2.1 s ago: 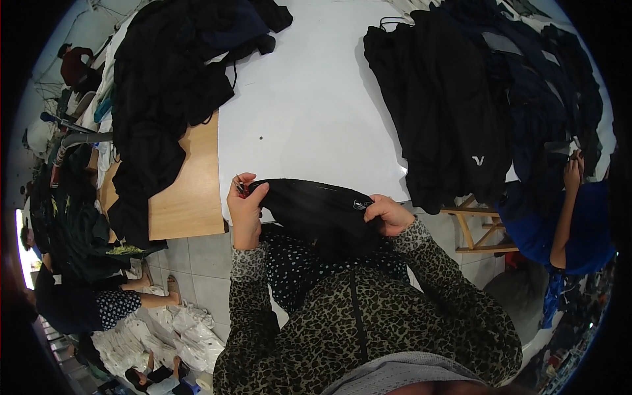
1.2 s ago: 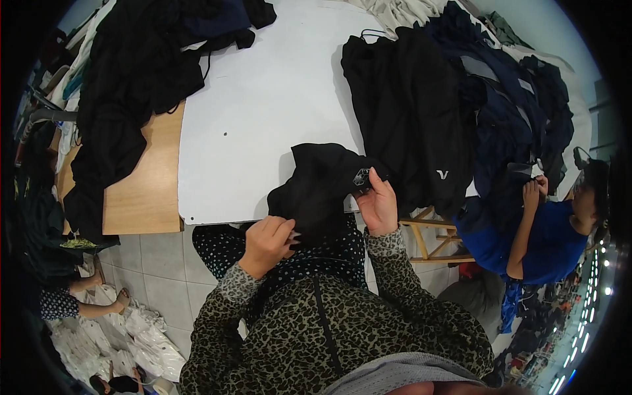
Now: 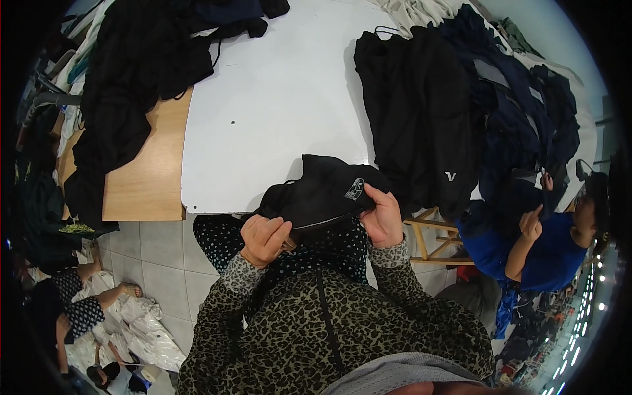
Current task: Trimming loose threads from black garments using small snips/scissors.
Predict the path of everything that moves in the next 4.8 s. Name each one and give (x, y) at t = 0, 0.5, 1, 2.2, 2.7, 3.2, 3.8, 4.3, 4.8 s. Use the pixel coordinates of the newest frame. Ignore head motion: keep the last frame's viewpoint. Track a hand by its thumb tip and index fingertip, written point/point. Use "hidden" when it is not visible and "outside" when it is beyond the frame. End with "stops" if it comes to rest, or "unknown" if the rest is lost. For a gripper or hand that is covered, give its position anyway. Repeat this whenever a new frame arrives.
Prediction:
black drawstring pants: (320, 196) (317, 195) (323, 196) (298, 202) (291, 206) (300, 198) (296, 220) (302, 219) (309, 227)
small thread snips: (287, 244) (277, 241) (337, 248) (216, 204) (215, 202) (254, 201) (263, 197) (268, 200) (276, 198)
left hand: (286, 228)/(289, 222) (279, 224)/(280, 218) (332, 242)/(336, 231) (222, 197)/(236, 191) (222, 195)/(234, 189) (273, 198)/(276, 191) (271, 199)/(284, 198) (276, 203)/(286, 201) (293, 201)/(297, 202)
right hand: (368, 185)/(362, 175) (372, 179)/(357, 175) (345, 212)/(331, 213) (385, 188)/(367, 184) (350, 226)/(345, 225) (297, 219)/(305, 214) (284, 207)/(280, 197) (326, 195)/(331, 184) (330, 205)/(336, 193)

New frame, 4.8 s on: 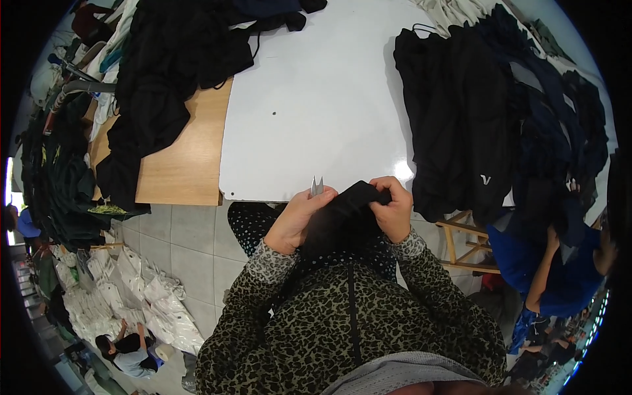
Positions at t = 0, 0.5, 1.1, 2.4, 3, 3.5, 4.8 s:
black drawstring pants: (346, 219) (353, 217) (343, 220) (356, 218) (356, 219) (366, 220) (365, 218)
small thread snips: (316, 189) (322, 188) (321, 186) (343, 195) (346, 196) (351, 200) hidden
left hand: (332, 192)/(336, 194) (343, 202)/(339, 191) (338, 192)/(341, 189) (349, 210)/(341, 187) (348, 210)/(342, 190) (357, 208)/(349, 189) (352, 177)/(347, 179)
right hand: (368, 199)/(375, 188) (378, 190)/(382, 187) (366, 198)/(360, 191) (368, 202)/(362, 195) (370, 204)/(363, 196) (368, 193)/(369, 186) (364, 195)/(361, 190)

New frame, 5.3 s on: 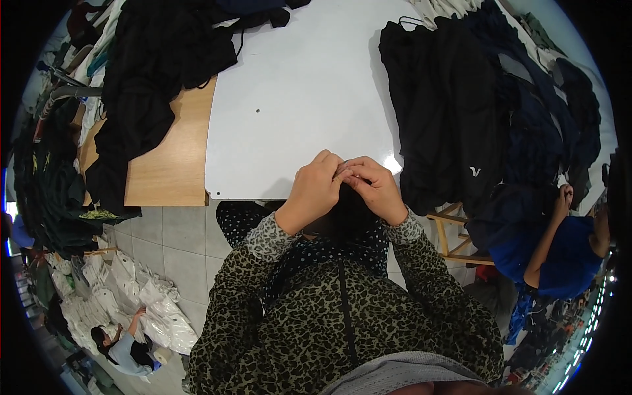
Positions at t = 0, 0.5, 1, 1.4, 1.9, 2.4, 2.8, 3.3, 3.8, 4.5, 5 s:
small thread snips: hidden (324, 182) (331, 183) (335, 182) (334, 182) (335, 183) (333, 182) (334, 179) (336, 181) (305, 193) (284, 201)
left hand: (345, 170)/(337, 169) (339, 188)/(333, 172) (331, 188)/(329, 175) (333, 189)/(330, 174) (332, 190)/(330, 176) (333, 189)/(331, 176) (331, 189)/(330, 174) (335, 186)/(332, 170) (334, 189)/(333, 173) (306, 211)/(306, 204) (296, 210)/(297, 206)
right hand: (345, 178)/(343, 171) (354, 175)/(352, 172) (354, 175)/(351, 172) (355, 174)/(351, 172) (355, 174)/(351, 172) (354, 176)/(351, 173) (355, 175)/(351, 173) (355, 170)/(352, 170) (353, 172)/(350, 171) (364, 182)/(361, 170) (382, 189)/(380, 159)

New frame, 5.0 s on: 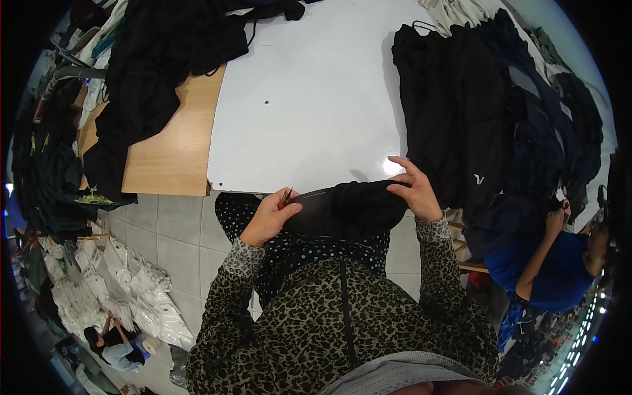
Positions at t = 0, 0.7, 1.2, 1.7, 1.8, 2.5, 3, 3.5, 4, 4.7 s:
black drawstring pants: (346, 209) (345, 206) (343, 197) (336, 189) (337, 187) (317, 196) (352, 220) (361, 192) (402, 162) (461, 104)
small thread snips: (288, 196) (293, 178) (290, 164) (280, 157) (280, 155) (288, 167) (296, 171) (311, 178) (285, 97) outside
left hand: (301, 205)/(301, 201) (307, 188)/(310, 185) (305, 167)/(310, 169) (295, 156)/(307, 156) (294, 154)/(306, 154) (298, 172)/(314, 169) (339, 248)/(348, 233) (346, 193)/(338, 180) (234, 122)/(238, 97) outside
right hand: (388, 190)/(388, 161) (383, 184)/(385, 157) (379, 178)/(376, 159) (392, 179)/(388, 173) (392, 183)/(388, 176) (333, 225)/(331, 216) (332, 227)/(326, 200) (363, 228)/(351, 185) (470, 155)/(484, 145) (542, 97)/(526, 66)

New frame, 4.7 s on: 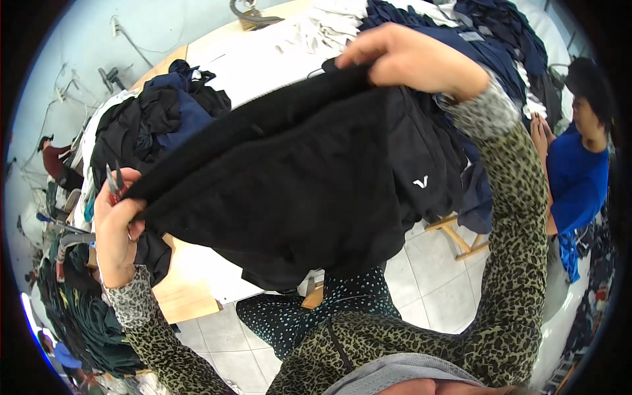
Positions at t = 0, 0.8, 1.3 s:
black drawstring pants: (291, 183) (298, 234) (291, 204)
small thread snips: (117, 185) (198, 218) (289, 194)
left hand: (136, 204)/(136, 180) (208, 228)/(210, 219) (308, 205)/(310, 178)
right hand: (382, 82)/(348, 72) (363, 170)/(350, 168) (298, 243)/(298, 200)

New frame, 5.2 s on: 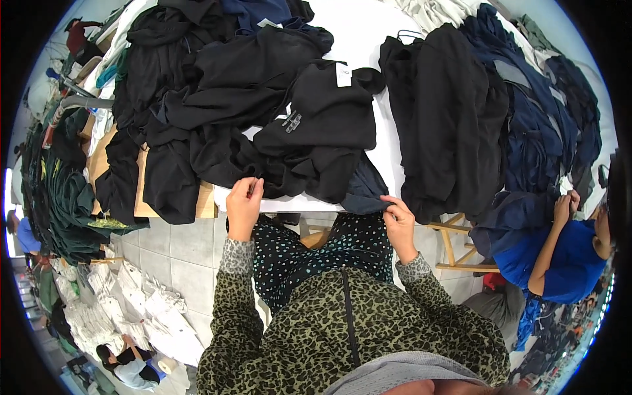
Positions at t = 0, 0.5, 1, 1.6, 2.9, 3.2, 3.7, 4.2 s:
small thread snips: (252, 190) (311, 151) (327, 176) (350, 212) (298, 233) (295, 230) (337, 206) (333, 196)
black garment with printed logo and white tag: (316, 133) (317, 131) (334, 146) stops
navy garment: (364, 190) (357, 192) hidden hidden (380, 187) (380, 187) hidden hidden
left hand: (261, 181)/(256, 181) (310, 158)/(304, 150) (332, 200)/(331, 188) (352, 215)/(353, 197) (301, 230)/(304, 217) (297, 231)/(300, 219) (351, 209)/(350, 199) (351, 200)/(348, 205)
right hand: (386, 212)/(385, 213) (375, 216)/(371, 217) (380, 181)/(381, 170) (386, 190)/(394, 174) (351, 221)/(339, 223) (377, 191)/(365, 189) (368, 203)/(368, 188) (362, 210)/(364, 190)

